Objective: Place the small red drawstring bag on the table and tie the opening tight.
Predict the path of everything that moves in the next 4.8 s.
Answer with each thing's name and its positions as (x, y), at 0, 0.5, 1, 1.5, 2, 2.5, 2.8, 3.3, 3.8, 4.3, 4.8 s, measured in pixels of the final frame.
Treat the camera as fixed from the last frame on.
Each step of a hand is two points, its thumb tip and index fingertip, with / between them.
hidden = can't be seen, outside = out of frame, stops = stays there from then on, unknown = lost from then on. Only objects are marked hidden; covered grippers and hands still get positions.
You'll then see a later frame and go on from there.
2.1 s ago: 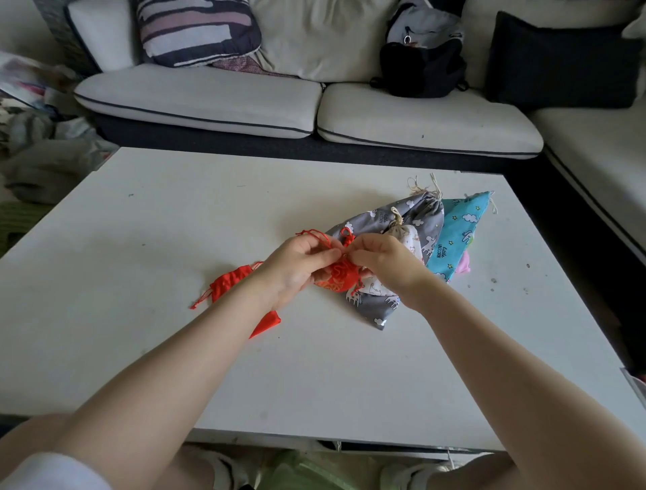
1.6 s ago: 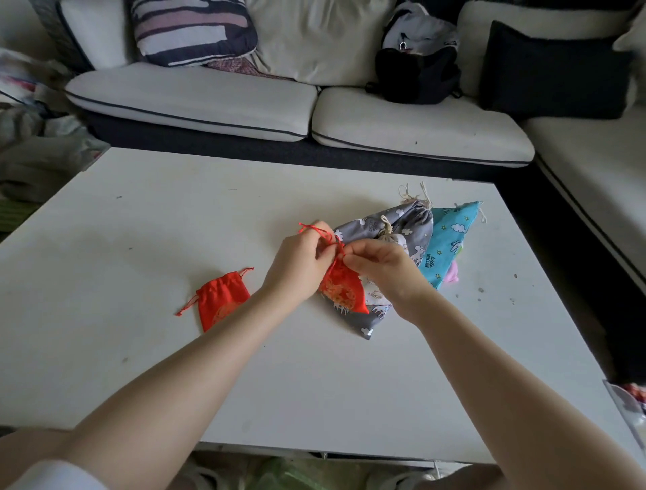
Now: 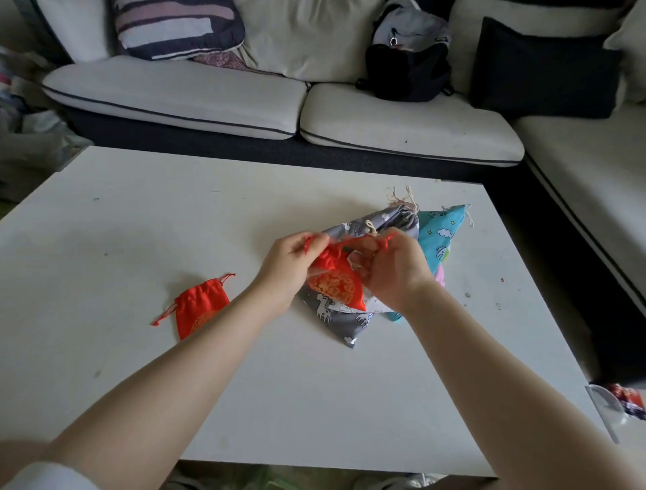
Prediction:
small red drawstring bag: (337, 280) (318, 280) (309, 306) (322, 308) (333, 302) (324, 311) (311, 301) (320, 308) (317, 303) (318, 307) (312, 301)
left hand: (327, 237)/(335, 242) (295, 250)/(297, 262) (306, 263)/(310, 281) (328, 270)/(329, 295) (316, 258)/(316, 275) (328, 269)/(315, 290) (311, 266)/(311, 284) (313, 260)/(316, 279) (311, 264)/(318, 280) (306, 266)/(314, 282) (304, 273)/(296, 284)
right hand: (367, 242)/(362, 247) (338, 250)/(329, 250) (300, 287)/(319, 296) (330, 263)/(332, 293) (337, 261)/(319, 252) (316, 256)/(318, 222) (314, 269)/(301, 258) (322, 269)/(311, 267) (315, 275)/(308, 259) (318, 270)/(304, 263) (322, 274)/(326, 280)

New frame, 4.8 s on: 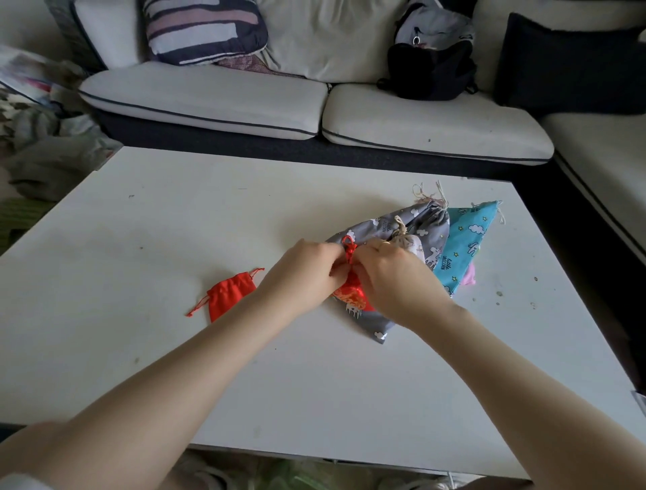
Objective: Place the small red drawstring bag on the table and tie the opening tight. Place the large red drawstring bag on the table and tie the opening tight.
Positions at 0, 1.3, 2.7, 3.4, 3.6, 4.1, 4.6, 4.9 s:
small red drawstring bag: (352, 289) (359, 287) (362, 249) (348, 226) (351, 231) stops
large red drawstring bag: (232, 297) (232, 297) (232, 297) (236, 300) (254, 307) (220, 287) (321, 323) (326, 305)
left hand: (342, 263)/(333, 274) (348, 240)/(339, 246) (291, 247)/(292, 247) (243, 293)/(226, 275) (265, 297)/(257, 291) (337, 250)/(337, 235) (345, 238)/(312, 250) (320, 212)/(316, 232)
right hand: (359, 264)/(362, 271) (354, 244)/(354, 245) (374, 253)/(381, 221) (344, 247)/(349, 252) (330, 270)/(327, 273) (338, 231)/(323, 241) (403, 211)/(384, 221) (404, 220)/(392, 245)

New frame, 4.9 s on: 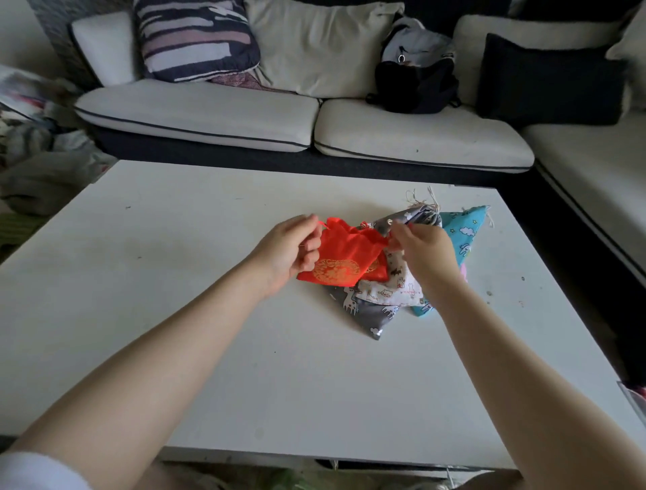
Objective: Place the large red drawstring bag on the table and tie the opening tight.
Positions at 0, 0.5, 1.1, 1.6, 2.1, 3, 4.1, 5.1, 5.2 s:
large red drawstring bag: (340, 255) (355, 266) (356, 284) (369, 260) (364, 251) (347, 268) (366, 203) (342, 233) (337, 233)
left hand: (318, 216)/(314, 235) (297, 224)/(302, 237) (344, 214)/(351, 233) (346, 234)/(351, 250) (358, 253)/(359, 265) (341, 247)/(342, 266) (357, 244)/(364, 235) (349, 244)/(352, 246) (345, 238)/(351, 242)
right hand: (397, 222)/(386, 246) (398, 241)/(396, 246) (349, 239)/(348, 249) (372, 225)/(358, 227) (383, 238)/(371, 232) (353, 265)/(348, 259) (364, 251)/(361, 249) (373, 240)/(379, 246) (372, 231)/(381, 243)

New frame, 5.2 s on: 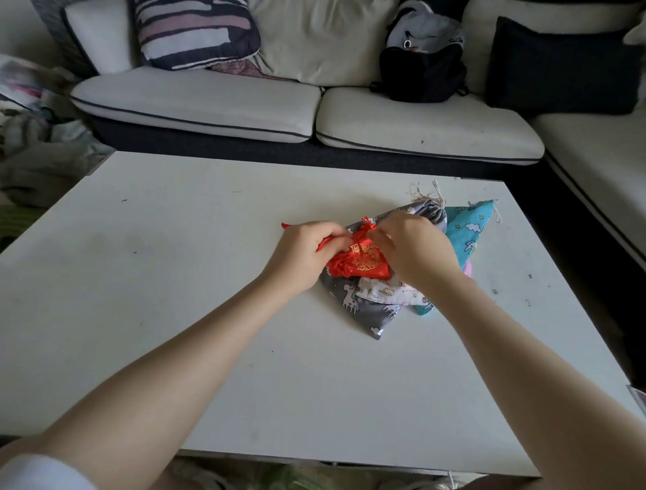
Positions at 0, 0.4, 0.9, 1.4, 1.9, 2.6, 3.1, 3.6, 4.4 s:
large red drawstring bag: (327, 243) (353, 266) (365, 291) (351, 267) (353, 275) (360, 261) (361, 264) (377, 282) (359, 273)
left hand: (344, 236)/(351, 241) (309, 221)/(326, 210) (324, 266)/(313, 281) (336, 237)/(351, 253) (354, 238)/(354, 255) (367, 238)/(381, 247) (354, 239)/(358, 253) (364, 252)/(366, 274) (356, 248)/(372, 258)
right hand: (373, 228)/(383, 241) (404, 228)/(406, 232) (383, 238)/(383, 246) (368, 244)/(359, 253) (350, 252)/(345, 267) (358, 230)/(377, 227) (380, 241)/(371, 217) (352, 225)/(352, 203) (358, 257)/(346, 237)

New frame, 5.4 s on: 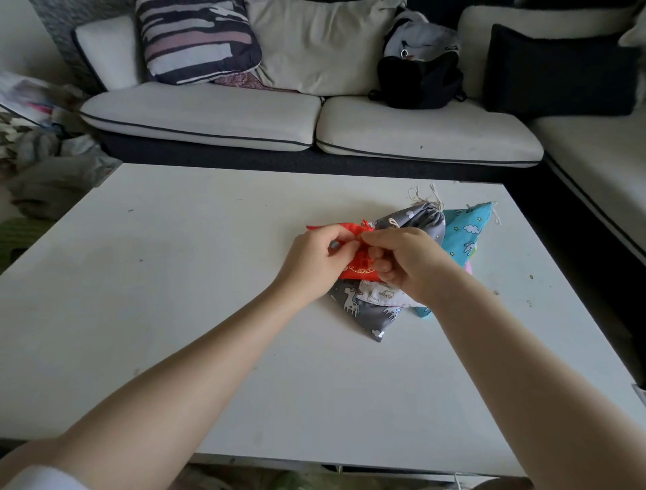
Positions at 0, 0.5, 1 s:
large red drawstring bag: (351, 248) (354, 243) (362, 233)
left hand: (359, 243)/(360, 245) (355, 233)/(358, 239) (311, 252)/(300, 265)
right hand: (360, 238)/(369, 247) (359, 240)/(361, 248) (356, 274)/(350, 264)

